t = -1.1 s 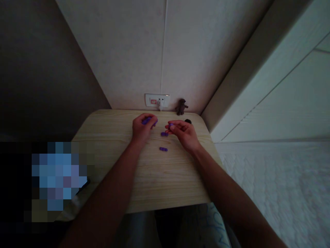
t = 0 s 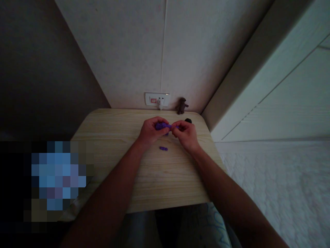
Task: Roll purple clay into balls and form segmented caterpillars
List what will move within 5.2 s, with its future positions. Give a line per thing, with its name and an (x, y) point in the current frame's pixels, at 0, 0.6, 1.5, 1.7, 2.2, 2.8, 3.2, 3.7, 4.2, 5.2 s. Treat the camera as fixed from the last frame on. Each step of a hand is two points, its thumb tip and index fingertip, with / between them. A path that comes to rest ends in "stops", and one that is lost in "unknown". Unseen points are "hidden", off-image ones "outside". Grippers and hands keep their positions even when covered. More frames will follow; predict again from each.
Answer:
large purple clay lump: (162, 126) (163, 125) (162, 127) (162, 127) (159, 124) (148, 119) (144, 120) (145, 120) (147, 123) (146, 125)
left hand: (171, 130)/(168, 124) (167, 125)/(165, 122) (169, 127)/(166, 124) (168, 129)/(166, 124) (167, 126)/(164, 121) (157, 118)/(154, 115) (152, 118)/(150, 116) (152, 118)/(150, 117) (152, 123)/(151, 119) (175, 128)/(174, 120)
right hand: (170, 128)/(171, 128) (168, 128)/(169, 127) (167, 130)/(168, 130) (168, 130)/(169, 131) (165, 129)/(167, 126) (166, 128)/(168, 129) (172, 120)/(171, 121) (177, 116)/(176, 133) (168, 126)/(165, 129) (172, 122)/(173, 123)

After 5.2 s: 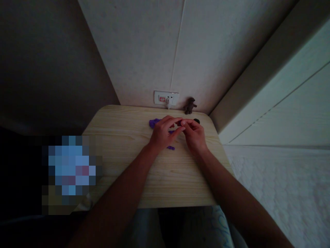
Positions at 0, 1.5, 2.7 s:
left hand: (184, 128)/(183, 120) (156, 113)/(162, 118) (161, 116)/(166, 121)
right hand: (181, 122)/(182, 122) (183, 121)/(182, 117) (188, 119)/(181, 120)

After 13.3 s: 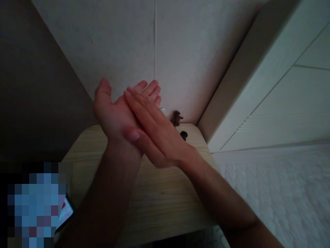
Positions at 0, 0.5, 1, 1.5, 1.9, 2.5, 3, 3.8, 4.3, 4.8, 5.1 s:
small purple clay ball: hidden hidden (161, 108) (167, 142) (168, 144) (161, 141) (166, 139) (171, 136) stops
left hand: (104, 82)/(147, 80) (78, 81)/(113, 74) (121, 88)/(137, 90) (146, 132)/(149, 133) (151, 138)/(154, 141) stops
right hand: (132, 131)/(123, 97) (145, 129)/(116, 115) (152, 110)/(158, 109) (169, 141)/(164, 142) (170, 145)/(165, 140) (160, 137)/(158, 139) (165, 137)/(160, 135) (170, 136)/(167, 130) (165, 138)/(165, 133) (167, 136)/(166, 137) (172, 136)/(167, 132)

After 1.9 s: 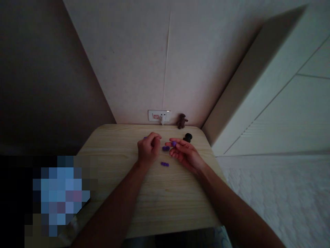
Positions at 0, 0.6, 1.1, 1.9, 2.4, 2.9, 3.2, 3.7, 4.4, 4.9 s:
small purple clay ball: (174, 143) (168, 140) (172, 138) (177, 137) (177, 138) (177, 138) (177, 138) (176, 138) stops
right hand: (176, 144)/(171, 140) (168, 136)/(165, 138) (171, 137)/(167, 135) (176, 137)/(173, 130) (171, 137)/(171, 133) (173, 136)/(172, 138) (178, 136)/(172, 132) (173, 137)/(172, 134) (173, 137)/(172, 132) (172, 138)/(170, 132)

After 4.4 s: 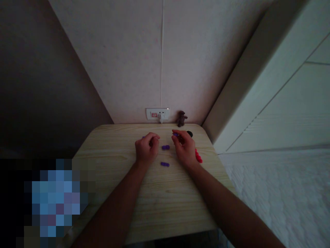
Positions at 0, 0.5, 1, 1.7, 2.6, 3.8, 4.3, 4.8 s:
left hand: (157, 137)/(159, 140) (156, 137)/(159, 140) (156, 137)/(159, 140) (156, 137)/(159, 140) (156, 137)/(159, 140) (158, 138)/(161, 141) (163, 143)/(166, 143) (167, 149)/(170, 144)
right hand: (173, 136)/(172, 131) (171, 137)/(169, 130) (165, 141)/(172, 139) (168, 139)/(171, 139) (173, 136)/(169, 134) unknown

